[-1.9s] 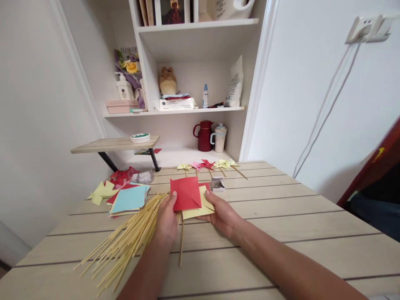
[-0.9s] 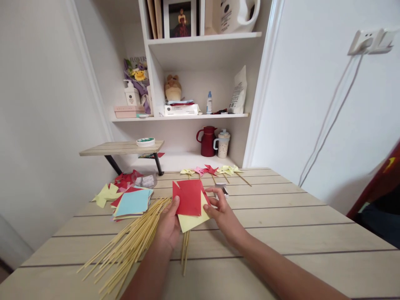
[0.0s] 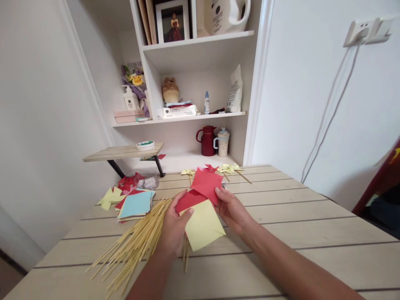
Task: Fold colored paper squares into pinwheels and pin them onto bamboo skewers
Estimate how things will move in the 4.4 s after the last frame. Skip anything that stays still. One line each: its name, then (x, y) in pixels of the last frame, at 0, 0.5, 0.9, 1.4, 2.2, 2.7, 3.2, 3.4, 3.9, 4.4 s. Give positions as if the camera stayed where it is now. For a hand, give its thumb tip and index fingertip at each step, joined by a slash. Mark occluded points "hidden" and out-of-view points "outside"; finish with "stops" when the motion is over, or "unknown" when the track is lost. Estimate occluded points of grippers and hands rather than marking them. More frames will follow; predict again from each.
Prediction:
red paper square (pinwheel sheet): (207, 184) (238, 162) (228, 169) (218, 177) (203, 192) (205, 191) (205, 198) (207, 203) (198, 201) (190, 198)
bunch of yellow and red paper squares: (200, 220) (141, 193) (138, 203) stops
left hand: (198, 208)/(184, 191) (144, 185)/(139, 174) (139, 171)/(141, 165) (208, 211)/(207, 207) (188, 197)/(196, 196) (180, 195)/(196, 196) (192, 198)/(202, 195) (195, 201)/(204, 199) (196, 200)/(198, 197) (187, 198)/(188, 196)
right hand: (214, 187)/(211, 188) (243, 170)/(246, 175) (235, 173)/(236, 176) (225, 180)/(222, 182) (211, 195)/(207, 194) (213, 194)/(211, 194) (213, 196)/(218, 203) (213, 198)/(219, 206) (215, 190)/(211, 188) (205, 213)/(197, 207)

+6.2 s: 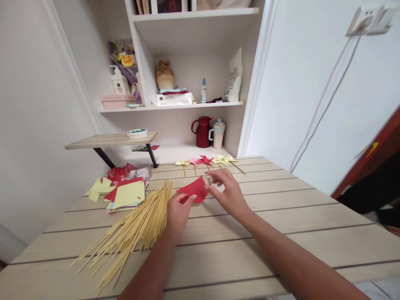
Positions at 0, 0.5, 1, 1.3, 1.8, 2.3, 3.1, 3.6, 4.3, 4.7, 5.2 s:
red paper square (pinwheel sheet): (194, 191) (196, 196) (201, 197) (207, 181) (202, 186) (198, 190) (198, 192) (198, 192) (183, 190) stops
left hand: (195, 195)/(195, 199) (195, 197)/(199, 198) (197, 197)/(198, 191) (177, 184)/(186, 181) (199, 191)/(202, 187) (196, 191)/(197, 193) (198, 192)/(198, 198) (198, 193)/(197, 192) (183, 186)/(182, 186) stops
right hand: (205, 186)/(204, 175) (203, 195)/(198, 187) (206, 196)/(203, 197) (207, 185)/(207, 186) (201, 189)/(202, 190) (197, 193)/(198, 196) (198, 191)/(199, 195) (198, 191)/(197, 194) (202, 186)/(202, 181) (203, 185)/(202, 180) (200, 195)/(198, 179)

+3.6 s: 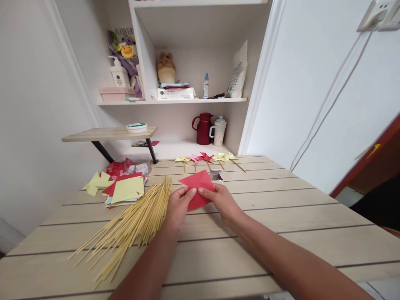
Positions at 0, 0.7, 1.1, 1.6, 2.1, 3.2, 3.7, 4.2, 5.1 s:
red paper square (pinwheel sheet): (198, 188) (183, 186) (182, 185) (184, 185) (190, 185) (190, 184) (191, 185) (199, 191) (202, 183)
left hand: (198, 189)/(197, 188) (182, 183)/(182, 182) (182, 183)/(181, 183) (183, 183)/(182, 182) (190, 186)/(189, 185) (193, 187)/(192, 187) (192, 187)/(193, 190) (196, 192)/(197, 193) (178, 181)/(180, 173)
right hand: (198, 188)/(197, 191) (202, 183)/(202, 177) (203, 182)/(202, 177) (200, 191)/(199, 176) (190, 199)/(190, 199) (197, 189)/(201, 197) (199, 187)/(201, 176) (201, 193)/(201, 192) (203, 184)/(200, 185)

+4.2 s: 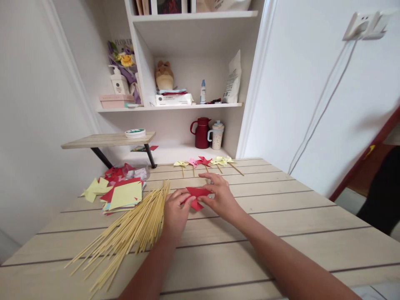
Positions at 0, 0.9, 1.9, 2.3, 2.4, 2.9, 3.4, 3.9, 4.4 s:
red paper square (pinwheel sheet): (197, 196) (199, 188) (196, 193) (197, 197) (198, 196) (197, 197) (198, 195) (197, 196) (189, 198)
left hand: (194, 197)/(195, 198) (176, 186)/(178, 178) (194, 192)/(194, 194) (196, 194)/(195, 198) (196, 194)/(195, 197) (193, 193)/(193, 197) (194, 193)/(196, 195) (197, 195)/(197, 196) (189, 193)/(188, 197)
right hand: (199, 197)/(199, 197) (200, 189)/(198, 190) (199, 190)/(197, 191) (198, 189)/(196, 192) (198, 188)/(197, 192) (198, 187)/(197, 195) (199, 188)/(199, 192) (197, 192)/(199, 196) (202, 189)/(201, 185)

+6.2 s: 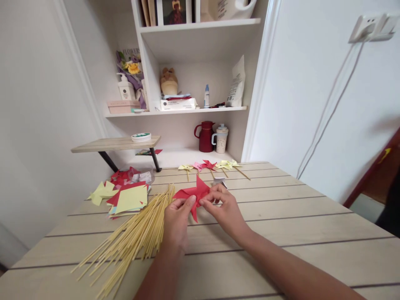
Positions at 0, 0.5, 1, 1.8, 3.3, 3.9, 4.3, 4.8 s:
red paper square (pinwheel sheet): (195, 195) (196, 196) (196, 196) (203, 200) (196, 199) (186, 196) (190, 196) (194, 195)
left hand: (196, 196)/(195, 200) (197, 196)/(196, 202) (197, 196)/(196, 198) (200, 200)/(200, 196) (196, 197)/(194, 200) (185, 193)/(185, 196) (191, 194)/(190, 199) (195, 197)/(194, 199)
right hand: (201, 199)/(203, 207) (202, 199)/(206, 206) (201, 200)/(204, 199) (205, 202)/(206, 206) (203, 196)/(202, 195) (199, 208)/(195, 199) (199, 206)/(197, 209) (200, 200)/(202, 207)

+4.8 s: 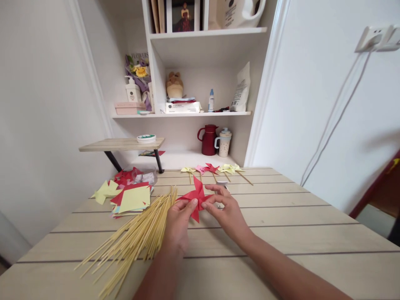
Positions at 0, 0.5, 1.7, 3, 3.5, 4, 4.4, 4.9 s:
red paper square (pinwheel sheet): (198, 197) (199, 199) (199, 198) (210, 195) (209, 206) (208, 209) (208, 209) (195, 202)
left hand: (198, 199)/(198, 202) (201, 200)/(200, 204) (199, 200)/(197, 202) (206, 207)/(188, 183) (204, 211)/(205, 204) (205, 211)/(206, 210) (206, 211)/(208, 215) (197, 203)/(194, 206)
right hand: (203, 203)/(205, 210) (204, 202)/(207, 210) (207, 197)/(208, 183) (212, 197)/(212, 201) (216, 207)/(216, 210) (214, 210)/(214, 212) (214, 211)/(212, 213) (227, 181)/(225, 178)

